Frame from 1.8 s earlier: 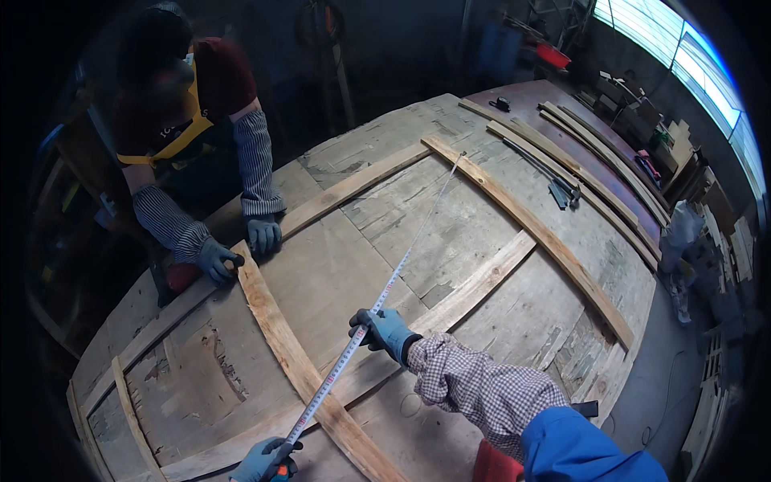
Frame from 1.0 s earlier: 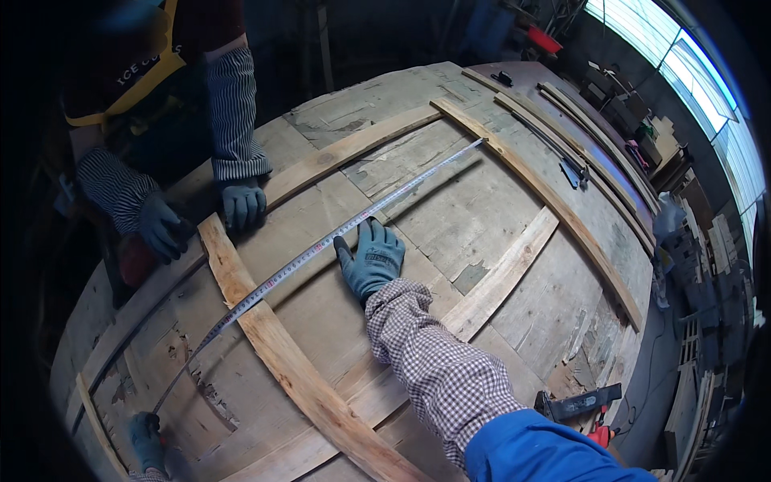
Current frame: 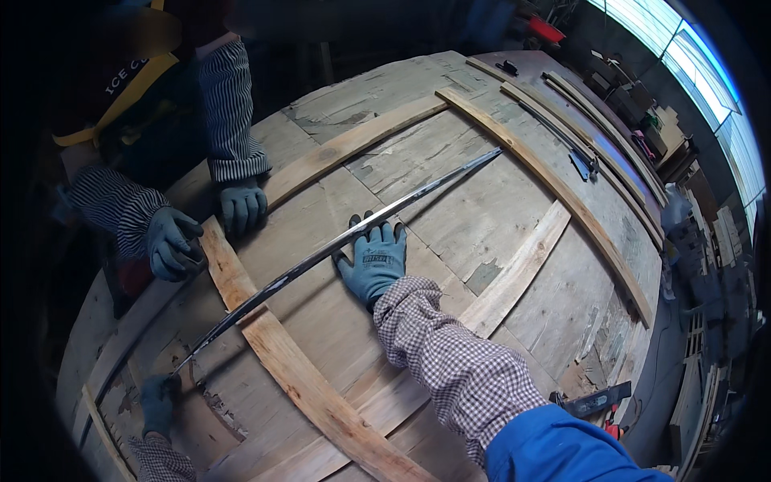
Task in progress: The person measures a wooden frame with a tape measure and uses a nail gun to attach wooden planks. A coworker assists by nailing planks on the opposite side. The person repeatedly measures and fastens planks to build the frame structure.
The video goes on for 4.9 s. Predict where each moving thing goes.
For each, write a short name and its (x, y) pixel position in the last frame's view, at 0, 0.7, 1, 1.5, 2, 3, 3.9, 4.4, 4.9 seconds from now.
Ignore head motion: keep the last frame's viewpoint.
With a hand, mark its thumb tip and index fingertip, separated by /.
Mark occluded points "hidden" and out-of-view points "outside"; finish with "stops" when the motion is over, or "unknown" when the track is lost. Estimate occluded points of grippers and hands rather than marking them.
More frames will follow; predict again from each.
teal and orange tape measure: (170, 384) (450, 374) (448, 417) outside (664, 385) (606, 139) (532, 115) (518, 111) (510, 105)
left hand: (163, 390)/(166, 379) outside outside outside/(552, 481) (627, 370)/(625, 367) (522, 277)/(510, 292) (528, 285)/(517, 296) (528, 287)/(515, 300) (527, 293)/(515, 305)
right hand: (339, 254)/(358, 218) (387, 270)/(372, 239) (526, 372)/(515, 349) outside (657, 381)/(648, 383) (600, 135)/(598, 141) (525, 112)/(524, 118) (511, 107)/(508, 111) (505, 103)/(501, 107)

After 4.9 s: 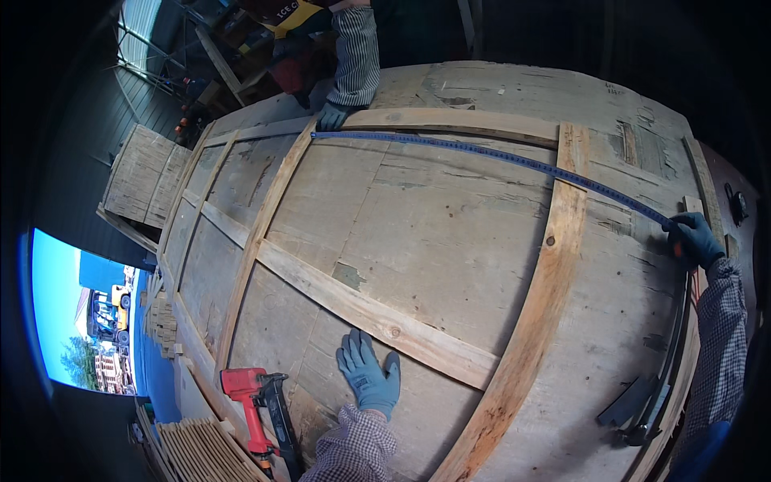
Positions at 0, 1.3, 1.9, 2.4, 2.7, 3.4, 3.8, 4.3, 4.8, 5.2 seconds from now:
teal and orange tape measure: (679, 239) (674, 208) (674, 216) (668, 224) (667, 225) (662, 214) (662, 211) (662, 211) (663, 213) (671, 213)
left hand: (391, 357)/(359, 334) (390, 361)/(357, 340) (391, 360)/(358, 338) (392, 360)/(357, 339) (389, 359)/(357, 337) (375, 364)/(347, 341) (376, 363)/(349, 342) (377, 363)/(349, 341) (383, 364)/(352, 342) (386, 359)/(357, 337)
right hand: (674, 226)/(668, 230) (666, 197)/(666, 198) (669, 204)/(668, 204) (658, 212)/(654, 215) (658, 211)/(655, 214) (654, 199)/(647, 198) (656, 199)/(650, 195) (657, 201)/(653, 196) stops

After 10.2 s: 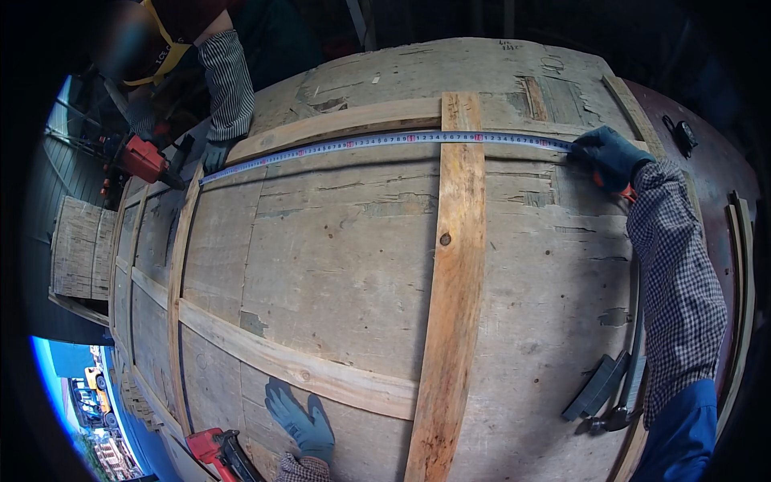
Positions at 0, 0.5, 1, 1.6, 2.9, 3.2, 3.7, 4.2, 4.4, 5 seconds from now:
teal and orange tape measure: (593, 166) (593, 165) (604, 183) (403, 432) (187, 469) outside (206, 478) (216, 378) (213, 346) (213, 327)
right hand: (579, 151)/(576, 146) (580, 150)/(575, 147) (591, 166)/(586, 172) outside outside outside (204, 464)/(216, 466) (216, 363)/(229, 368) (218, 332)/(227, 337) (222, 319)/(230, 321)

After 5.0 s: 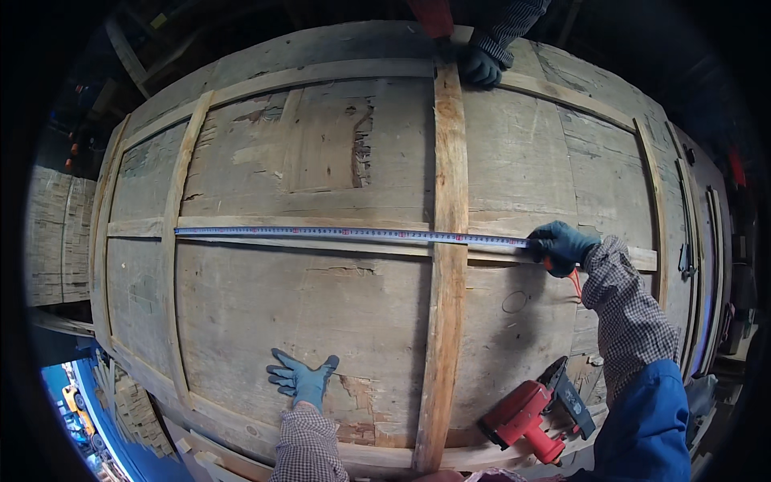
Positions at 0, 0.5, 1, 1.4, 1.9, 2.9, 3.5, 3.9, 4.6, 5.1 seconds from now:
teal and orange tape measure: (545, 253) (546, 252) (560, 276) (546, 472) outside (654, 378) stops
red pneumatic nail gun: (536, 417) (536, 417) (536, 417) (536, 417) (536, 417) (536, 417) (531, 408) (535, 399) (534, 468) (524, 462)
right hand: (533, 246)/(529, 249) (533, 243)/(529, 244) (544, 261)/(538, 264) (523, 450)/(514, 445) (412, 474)/(420, 443) (657, 379)/(651, 372) (522, 440)/(543, 400) (528, 421)/(550, 389) outside/(526, 470) outside/(524, 470)

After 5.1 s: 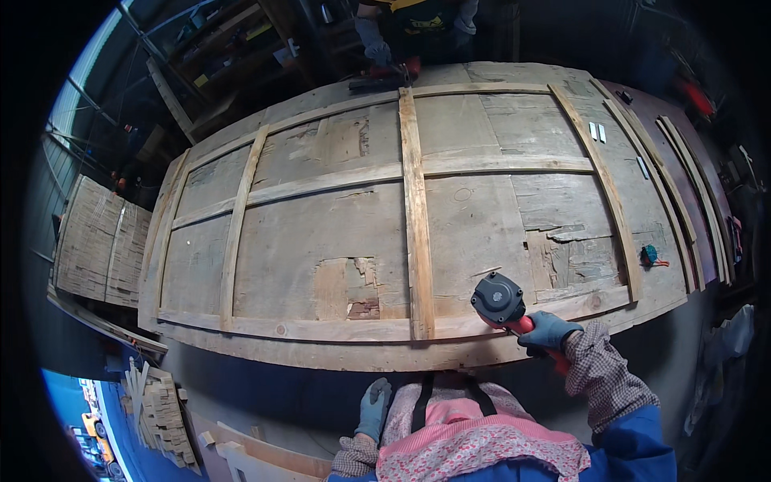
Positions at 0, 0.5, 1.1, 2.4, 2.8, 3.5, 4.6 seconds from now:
teal and orange tape measure: (648, 255) (648, 255) (648, 255) (627, 271) (613, 300) (645, 273) (622, 226)
red pneumatic nail gun: (508, 308) (490, 307) (595, 336) (673, 252) stops
left hand: (386, 390)/(384, 380) (351, 378)/(351, 369) (401, 327)/(399, 318) (590, 287)/(584, 294) (600, 298)/(590, 305) (592, 193)/(580, 200) (590, 241)/(582, 239)
right hand: (522, 342)/(521, 334) (509, 341)/(512, 336) (591, 367)/(585, 351) (619, 277)/(609, 263) (610, 315)/(603, 279) (637, 270)/(628, 277) (615, 221)/(609, 232)

